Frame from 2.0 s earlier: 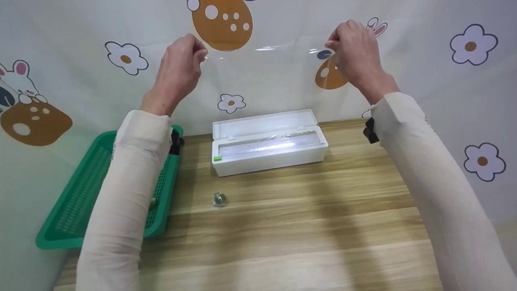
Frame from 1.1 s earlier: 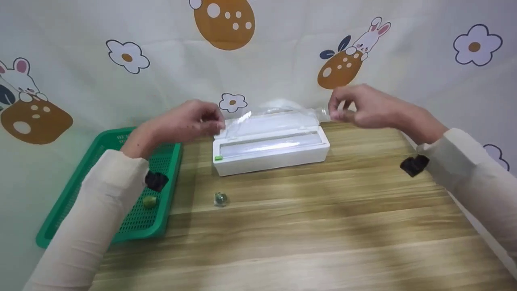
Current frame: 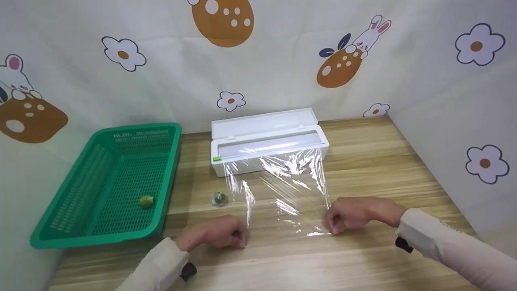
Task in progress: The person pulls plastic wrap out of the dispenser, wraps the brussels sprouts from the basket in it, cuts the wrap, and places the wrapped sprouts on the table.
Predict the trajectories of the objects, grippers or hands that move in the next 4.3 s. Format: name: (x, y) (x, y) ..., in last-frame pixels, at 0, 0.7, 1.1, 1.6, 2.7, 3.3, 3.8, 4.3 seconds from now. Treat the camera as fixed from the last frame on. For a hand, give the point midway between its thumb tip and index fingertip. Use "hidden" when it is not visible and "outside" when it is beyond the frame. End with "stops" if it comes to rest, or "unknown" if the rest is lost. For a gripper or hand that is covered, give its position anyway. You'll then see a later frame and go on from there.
plastic-wrapped brussels sprout: (219, 199) (233, 190) (231, 191) (211, 195) hidden hidden (199, 190) (199, 190)
left hand: (239, 249) (225, 193) (226, 192) (209, 197) (211, 165) (213, 161) (222, 180) (230, 200)
right hand: (332, 234) (321, 191) (320, 193) (316, 197) (326, 150) (323, 152) (321, 197) (326, 221)

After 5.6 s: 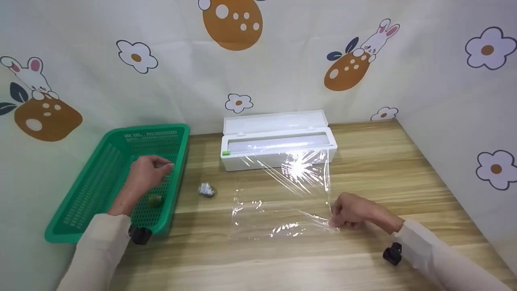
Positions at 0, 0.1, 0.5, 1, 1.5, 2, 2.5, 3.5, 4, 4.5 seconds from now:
green brussels sprout: (156, 200) (156, 200) (156, 200) (155, 201) (162, 170) (172, 155) (198, 152) (267, 198) (283, 214) (288, 218)
left hand: (169, 168) (165, 168) (160, 178) (157, 201) (165, 171) (173, 155) (199, 151) (265, 196) (282, 212) (288, 216)

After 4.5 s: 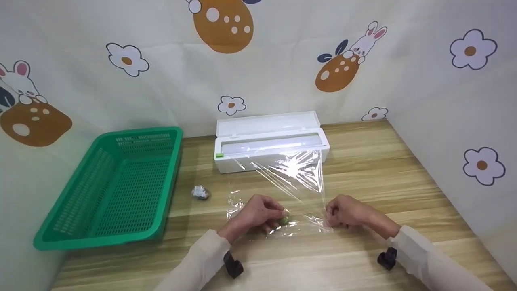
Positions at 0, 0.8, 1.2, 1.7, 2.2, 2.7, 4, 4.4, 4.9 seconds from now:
clear plastic wrap sheet: (278, 194) (279, 197) (278, 196) (277, 197) (277, 192) (275, 187) (276, 183) (275, 181) (275, 177)
green brussels sprout: (283, 219) (279, 225) (282, 232) (282, 231) (280, 214) (278, 207) (277, 207) (276, 203) (277, 196)
left hand: (283, 216) (242, 228) (229, 242) (229, 244) (226, 230) (225, 211) (269, 211) (271, 209) (273, 204)
right hand: (325, 225) (329, 221) (326, 236) (325, 237) (324, 226) (319, 205) (278, 212) (276, 207) (276, 198)

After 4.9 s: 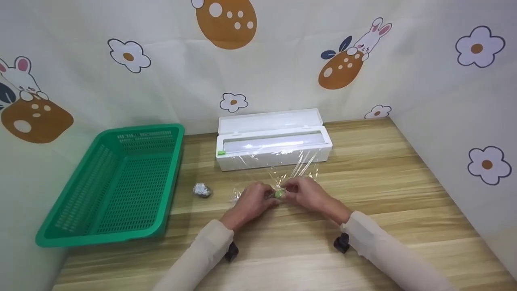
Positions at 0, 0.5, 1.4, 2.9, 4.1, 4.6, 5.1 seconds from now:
green brussels sprout: (279, 194) (278, 190) (277, 180) (274, 170) stops
left hand: (275, 202) (272, 194) (273, 183) (264, 173) (226, 150) (225, 152) (223, 153)
right hand: (278, 196) (277, 195) (279, 184) (274, 174) (243, 149) (219, 152) (218, 155)

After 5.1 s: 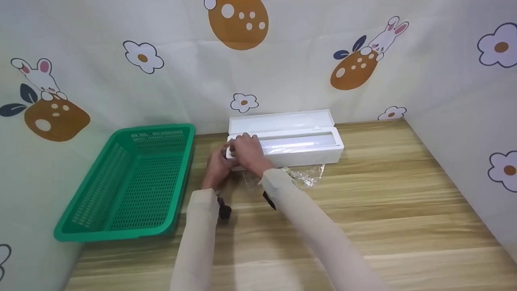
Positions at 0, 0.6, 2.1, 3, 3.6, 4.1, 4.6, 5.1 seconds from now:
left hand: (233, 154) (235, 153) (236, 154) (239, 168) (237, 163) (236, 159) (239, 169) (239, 192)
right hand: (229, 155) (243, 155) (335, 146) (321, 161) (322, 156) (324, 151) (328, 160) (329, 178)

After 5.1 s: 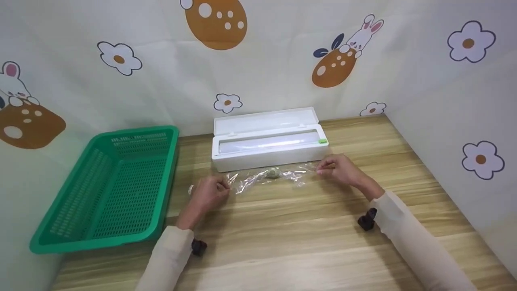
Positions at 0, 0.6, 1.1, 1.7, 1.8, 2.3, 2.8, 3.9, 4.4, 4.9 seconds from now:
clear plastic wrap sheet: (272, 175) (278, 173) (274, 173) (273, 172) (274, 171) (275, 173) (275, 177) (277, 179) (283, 181) (283, 185)
green brussels sprout: (272, 173) (272, 173) (273, 173) (272, 171) (273, 170) (274, 173) (273, 176) (279, 177) (281, 178) (283, 180)
left hand: (225, 193) (242, 189) (260, 173) (267, 180) (267, 180) (267, 179) (268, 182) (271, 187) (275, 178) (275, 178)
right hand: (315, 174) (311, 162) (276, 172) (270, 176) (270, 175) (272, 179) (273, 179) (283, 183) stops

